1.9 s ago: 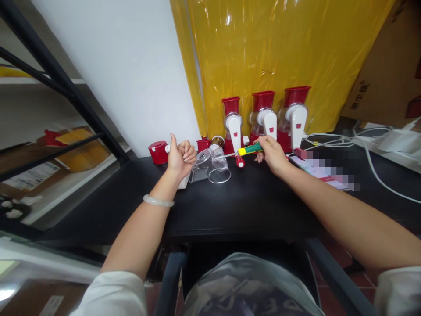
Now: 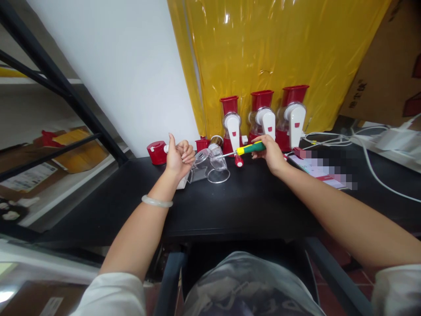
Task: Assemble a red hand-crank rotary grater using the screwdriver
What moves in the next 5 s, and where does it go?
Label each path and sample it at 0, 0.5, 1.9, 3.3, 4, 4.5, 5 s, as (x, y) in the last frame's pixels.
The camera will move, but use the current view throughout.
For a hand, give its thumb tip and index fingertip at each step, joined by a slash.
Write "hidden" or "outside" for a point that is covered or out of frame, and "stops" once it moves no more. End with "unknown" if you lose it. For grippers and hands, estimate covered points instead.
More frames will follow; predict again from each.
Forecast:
left hand: (169, 130)/(182, 151) (170, 131)/(182, 151) (170, 130)/(183, 152) (199, 143)/(201, 150) (206, 150)/(207, 151) (206, 150)/(206, 145) (198, 142)/(197, 138)

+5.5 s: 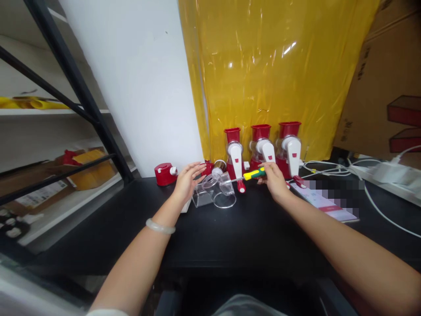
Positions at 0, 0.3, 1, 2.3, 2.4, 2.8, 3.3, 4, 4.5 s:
clear plastic grater housing: (216, 190) (216, 190) (216, 191) (217, 198) stops
left hand: (199, 167)/(200, 164) (204, 169)/(203, 165) (208, 182)/(211, 173) (215, 187)/(217, 187) stops

